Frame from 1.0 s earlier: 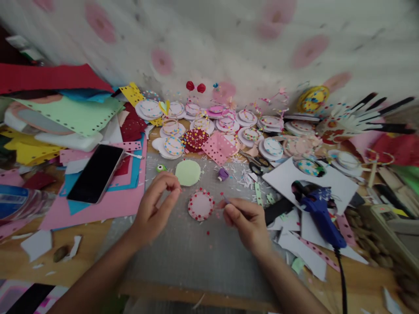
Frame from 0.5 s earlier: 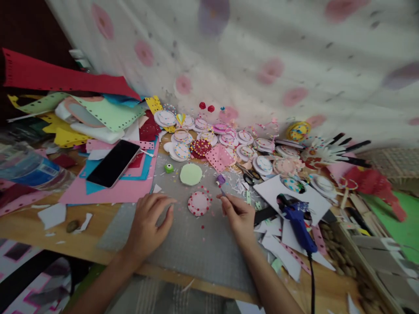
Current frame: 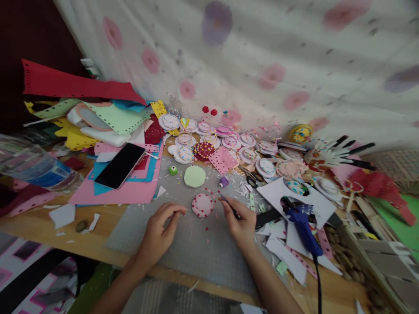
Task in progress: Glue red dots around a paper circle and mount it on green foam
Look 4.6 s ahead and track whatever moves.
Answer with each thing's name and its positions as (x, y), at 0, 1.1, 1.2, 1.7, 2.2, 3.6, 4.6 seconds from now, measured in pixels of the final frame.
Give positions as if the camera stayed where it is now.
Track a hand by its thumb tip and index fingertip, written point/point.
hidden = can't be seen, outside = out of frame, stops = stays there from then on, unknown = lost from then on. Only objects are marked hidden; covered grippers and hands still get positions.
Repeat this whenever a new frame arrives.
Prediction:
purple tweezers: (230, 207) (229, 207) (229, 207) (232, 208) (261, 239) (310, 247) (254, 245)
left hand: (178, 211)/(186, 212) (178, 201)/(187, 210) (182, 204)/(190, 204) (177, 210)/(185, 208) (213, 231)/(213, 213) (175, 213)/(172, 181) (170, 198)/(174, 202)
right hand: (224, 203)/(218, 200) (224, 204)/(218, 201) (224, 204)/(218, 201) (226, 204)/(220, 201) (249, 234)/(241, 225) (298, 248)/(299, 238) (246, 242)/(243, 233)

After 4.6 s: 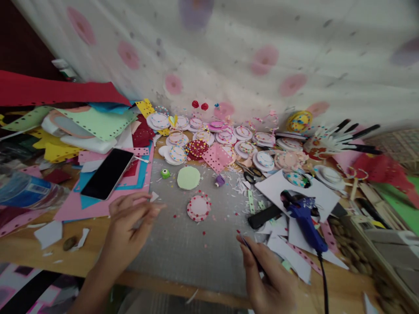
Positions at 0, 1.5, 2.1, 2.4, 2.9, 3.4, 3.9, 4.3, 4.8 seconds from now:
purple tweezers: (252, 254) (206, 243) (164, 232) (166, 221) (183, 192) (179, 202) (184, 204) stops
blue hot glue gun: (306, 222) (306, 222) (304, 216) (332, 214) (259, 183) (239, 200) (238, 205) stops
small red dot: hidden (203, 225) (158, 197) (167, 186) (193, 177) (192, 189) (197, 193) stops
left hand: (157, 209)/(164, 212) (207, 246)/(204, 260) (167, 220)/(168, 234) (171, 211)/(166, 228) (185, 191)/(183, 204) (184, 199)/(177, 214) (187, 204)/(183, 218) stops
right hand: (244, 250)/(239, 241) (202, 261)/(199, 291) (301, 222)/(308, 216) (323, 220)/(333, 211) (242, 201)/(238, 199) (220, 209)/(225, 214) (222, 213)/(222, 210) (220, 214)/(224, 215) (221, 214)/(223, 216)

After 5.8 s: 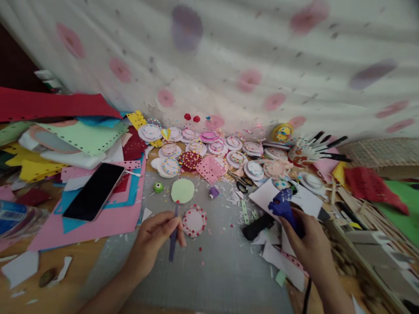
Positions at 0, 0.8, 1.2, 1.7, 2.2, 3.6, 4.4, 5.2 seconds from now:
purple tweezers: (174, 233) (203, 220) (223, 206) (210, 217) stops
blue hot glue gun: (287, 212) (290, 221) stops
small red dot: (178, 202) (188, 196) (211, 196) (191, 210) stops
left hand: (179, 219)/(182, 234) (202, 219)/(209, 228) (176, 197)/(179, 205) (188, 221)/(180, 232) (189, 220)/(182, 233) (188, 211)/(182, 226) (190, 213)/(184, 228) (190, 215)/(183, 231)
right hand: (280, 220)/(287, 208) (213, 229)/(214, 250) (228, 206)/(232, 219) (212, 215)/(223, 229) (211, 215)/(222, 228) stops

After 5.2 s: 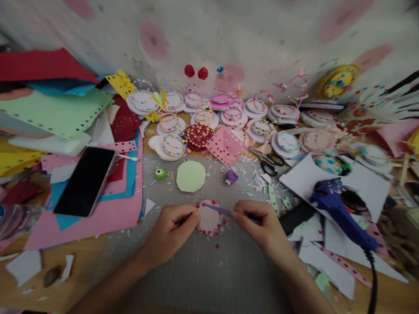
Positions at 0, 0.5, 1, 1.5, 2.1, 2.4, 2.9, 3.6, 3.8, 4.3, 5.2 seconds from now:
paper circle with red dot ring: (210, 218) (207, 217) (207, 235) (201, 243) (208, 248) (203, 255) stops
purple tweezers: (229, 213) (228, 219) (311, 243) (278, 252) (260, 240) (294, 279) (266, 308) (269, 288) (268, 287) outside (203, 262)
blue hot glue gun: (338, 212) (338, 212) (338, 212) (338, 212) (338, 212) (338, 212) (338, 212) (338, 212) (338, 212) (338, 212) (330, 205)
left hand: (200, 213)/(192, 233) (199, 209)/(193, 229) (196, 207)/(193, 224) (187, 204)/(184, 222) (206, 221)/(203, 237) (186, 208)/(184, 224) (196, 244)/(204, 248) (202, 249)/(206, 255) (202, 249)/(205, 255) (200, 244)/(207, 248) (207, 233)/(203, 250)
right hand: (231, 211)/(247, 229) (230, 219)/(242, 238) (301, 243)/(288, 239) (269, 253)/(264, 249) (252, 238)/(246, 240) (280, 268)/(279, 275) (242, 287)/(235, 303) (249, 279)/(247, 288) (247, 274)/(246, 287) (254, 290)/(250, 306) (333, 215)/(353, 207)

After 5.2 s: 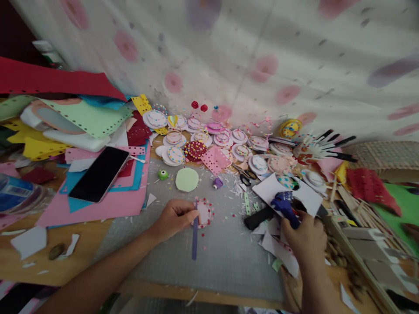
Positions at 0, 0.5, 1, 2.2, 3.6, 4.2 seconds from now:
paper circle with red dot ring: (204, 213) (204, 213) (204, 213) (204, 213) (193, 211) (203, 206)
purple tweezers: (195, 232) (182, 226) (185, 231) (186, 234) (201, 230) (223, 197)
blue hot glue gun: (286, 209) (322, 206) hidden (242, 243) (290, 217) (290, 217)
left hand: (200, 211)/(195, 226) (190, 206)/(180, 220) (191, 223)/(176, 227) (189, 231)/(176, 231) (193, 196)/(192, 218) (199, 217)/(197, 230)
right hand: (287, 216)/(300, 212) (294, 210)/(301, 207) unknown

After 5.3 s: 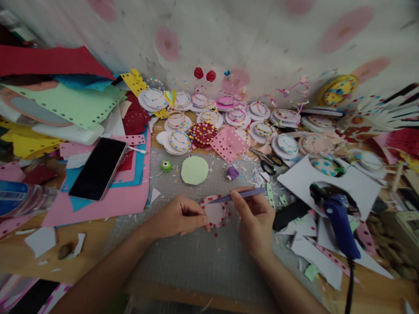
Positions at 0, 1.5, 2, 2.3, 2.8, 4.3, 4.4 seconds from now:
purple tweezers: (236, 196) (238, 198) (238, 200) (241, 199) (249, 198) (266, 181) (265, 182)
left hand: (208, 220)/(209, 232) (209, 216)/(208, 231) (210, 216)/(208, 231) (210, 216)/(208, 230) (209, 216)/(207, 231) (206, 211)/(204, 224) (211, 211)/(209, 225)
right hand: (234, 192)/(233, 193) (236, 196)/(234, 196) (232, 198)/(229, 199) (236, 196)/(233, 198) (244, 196)/(242, 195) (267, 179)/(270, 181) (266, 180)/(269, 182)

